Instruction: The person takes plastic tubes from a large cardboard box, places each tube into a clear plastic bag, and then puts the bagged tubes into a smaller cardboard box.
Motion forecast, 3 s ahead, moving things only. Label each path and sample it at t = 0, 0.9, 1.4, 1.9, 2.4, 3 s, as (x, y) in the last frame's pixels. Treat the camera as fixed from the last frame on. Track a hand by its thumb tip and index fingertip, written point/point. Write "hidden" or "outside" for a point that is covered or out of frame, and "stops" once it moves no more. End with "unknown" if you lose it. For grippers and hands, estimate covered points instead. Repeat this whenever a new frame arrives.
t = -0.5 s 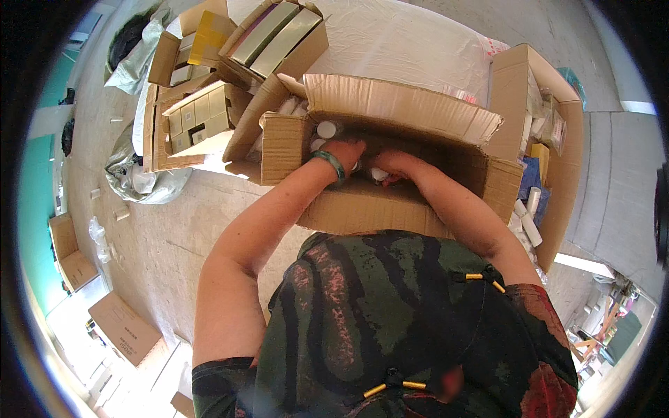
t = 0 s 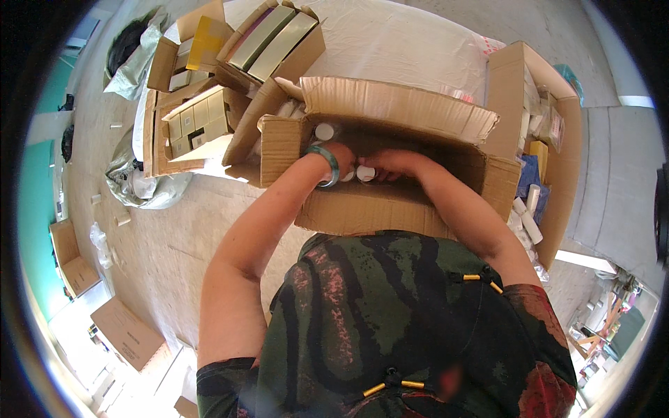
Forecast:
left hand: (350, 172)/(350, 166) (361, 171)/(368, 156) (356, 174)/(367, 159) (339, 177)/(351, 160) (326, 172)/(340, 160) (320, 171)/(332, 158)
right hand: (360, 164)/(365, 174) (382, 170)/(373, 159) (404, 168)/(397, 152) (576, 211)/(576, 197) (556, 220)/(554, 212) (526, 207)/(527, 201)

